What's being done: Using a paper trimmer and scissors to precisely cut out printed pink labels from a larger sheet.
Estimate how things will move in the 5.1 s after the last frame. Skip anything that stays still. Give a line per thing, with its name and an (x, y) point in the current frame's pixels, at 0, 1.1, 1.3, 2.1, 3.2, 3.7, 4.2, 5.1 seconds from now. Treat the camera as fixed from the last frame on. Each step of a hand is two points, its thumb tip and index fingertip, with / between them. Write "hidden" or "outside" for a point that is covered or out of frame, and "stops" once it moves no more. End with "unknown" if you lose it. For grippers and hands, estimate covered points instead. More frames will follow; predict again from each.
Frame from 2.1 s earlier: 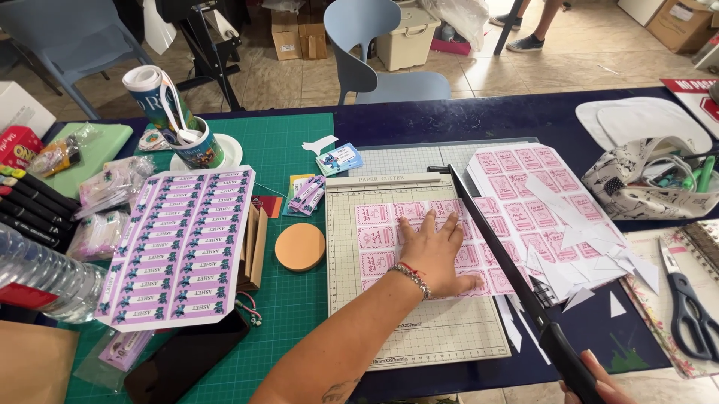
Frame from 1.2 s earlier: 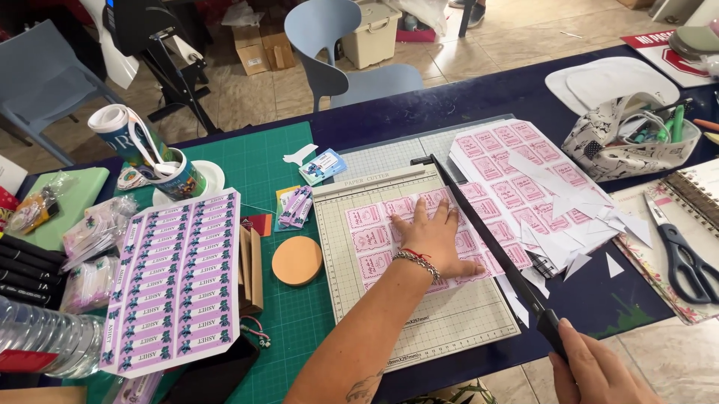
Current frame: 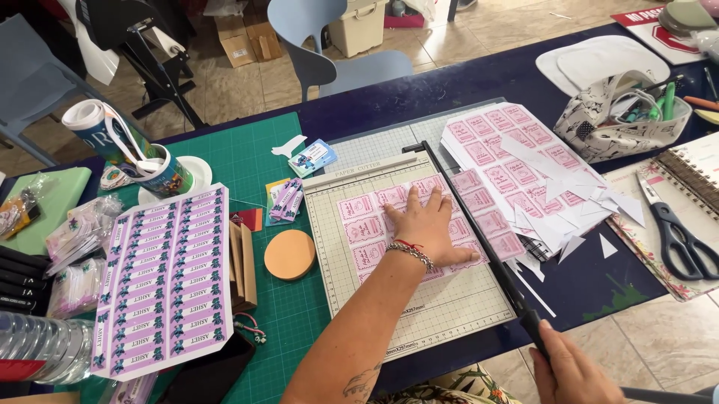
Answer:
black paper trimmer blade arm: (495, 260) (519, 247) (519, 248) (518, 252) (514, 258) (505, 252) (501, 254) (495, 258)
right hand: (539, 343)/(547, 321) (571, 313)/(578, 293) (569, 315)/(575, 294) (564, 320)/(572, 300) (554, 330)/(566, 308) (554, 323)/(556, 291) (550, 328)/(552, 300) (543, 335)/(545, 309)

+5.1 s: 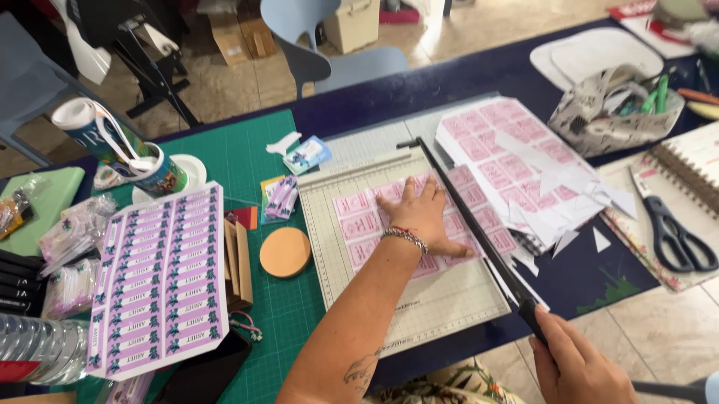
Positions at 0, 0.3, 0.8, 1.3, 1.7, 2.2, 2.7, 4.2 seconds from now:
right hand: (542, 333)/(544, 307) (538, 331)/(541, 305) (528, 335)/(532, 310) (553, 315)/(553, 291) (550, 313)/(550, 289) (548, 313)/(546, 290) (545, 315)/(545, 293) (532, 329)/(536, 310)

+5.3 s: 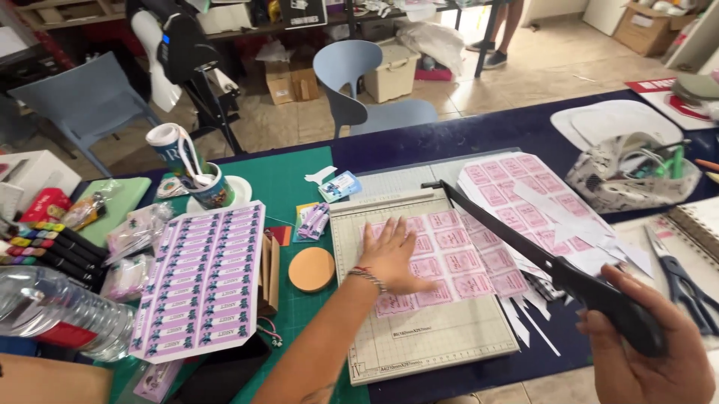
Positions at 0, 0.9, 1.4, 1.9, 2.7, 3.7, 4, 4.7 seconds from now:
black paper trimmer blade arm: (550, 265) (529, 277) (530, 281) (531, 286) (525, 288) (522, 286) (521, 286) (518, 296)
pink label sheet: (427, 263) (449, 252) (450, 252) (448, 252) (453, 249) (452, 252) stops
left hand: (442, 287)/(413, 230) (462, 286)/(439, 227) (461, 284)/(439, 225) (461, 284)/(439, 226) (480, 282)/(464, 234) (477, 282)/(462, 240) (482, 285)/(461, 241) (479, 285)/(458, 235)
right hand: (590, 308)/(619, 283) (626, 346)/(602, 324) unknown

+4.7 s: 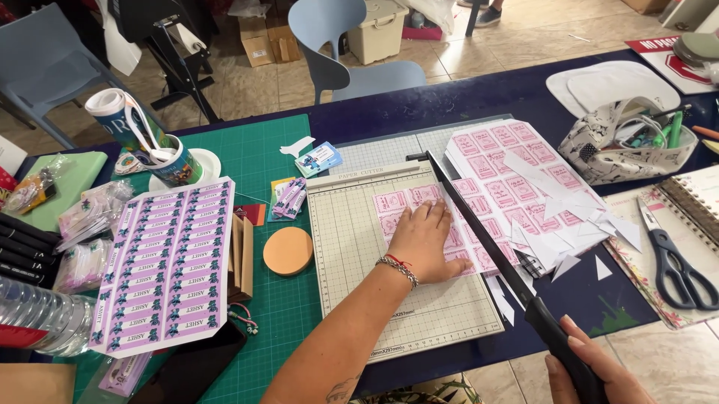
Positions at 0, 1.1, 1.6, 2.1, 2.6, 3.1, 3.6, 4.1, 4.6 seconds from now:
black paper trimmer blade arm: (513, 278) (499, 274) (497, 276) (496, 276) (488, 276) (527, 262) (524, 267) stops
pink label sheet: (444, 235) (443, 228) (442, 228) (443, 228) (423, 230) (425, 236) stops
right hand: (556, 355)/(571, 337) (543, 348)/(546, 317) (539, 352)/(542, 322) (534, 353)/(540, 323) (521, 363)/(529, 334) (566, 318)/(596, 301) (561, 323)/(589, 307) (558, 332)/(583, 313) (555, 337)/(581, 317)

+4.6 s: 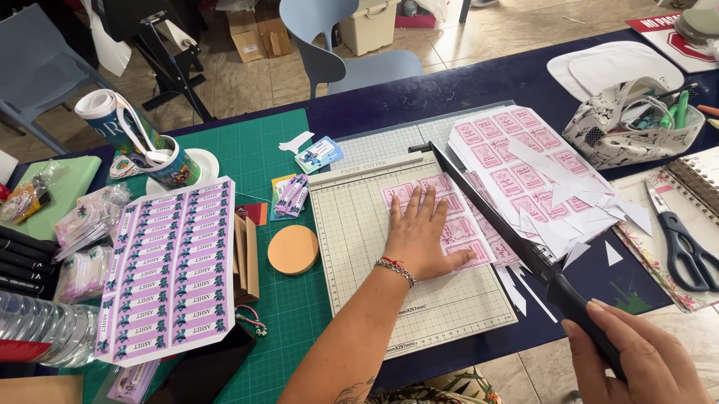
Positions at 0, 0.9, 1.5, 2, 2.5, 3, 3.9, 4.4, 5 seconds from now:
black paper trimmer blade arm: (532, 258) (527, 263) (527, 262) (526, 263) (526, 264) (519, 268) (509, 267) (502, 265) (503, 263)
right hand: (569, 324)/(595, 302) (562, 329)/(587, 313) (562, 327)/(586, 313) (561, 328)/(585, 312) (560, 329)/(587, 313) (559, 342)/(577, 329) (554, 344)/(562, 321) (548, 345)/(556, 327) (547, 349)/(557, 318)

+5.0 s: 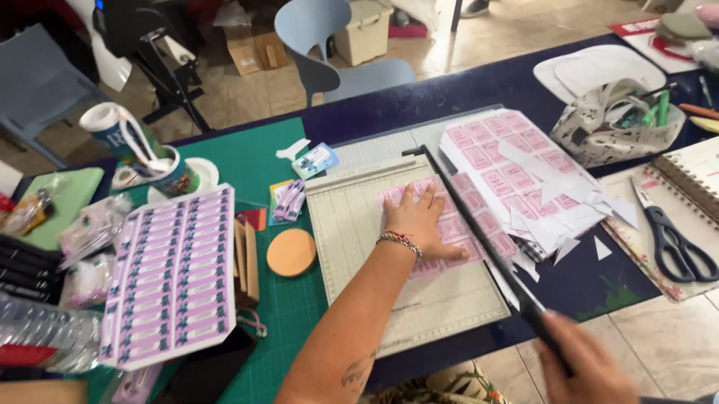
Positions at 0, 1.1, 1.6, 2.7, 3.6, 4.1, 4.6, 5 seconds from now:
black paper trimmer blade arm: (497, 260) (524, 251) (521, 253) (522, 257) (520, 267) (511, 260) (505, 261) (502, 261)
pink label sheet: (428, 227) (464, 222) stops
right hand: (542, 342)/(551, 312) (590, 319)/(601, 298) (586, 327)/(601, 310) (581, 332)/(596, 317) (570, 341)/(586, 322) (568, 327)/(567, 295) (561, 333)/(562, 308) (556, 333)/(560, 310)

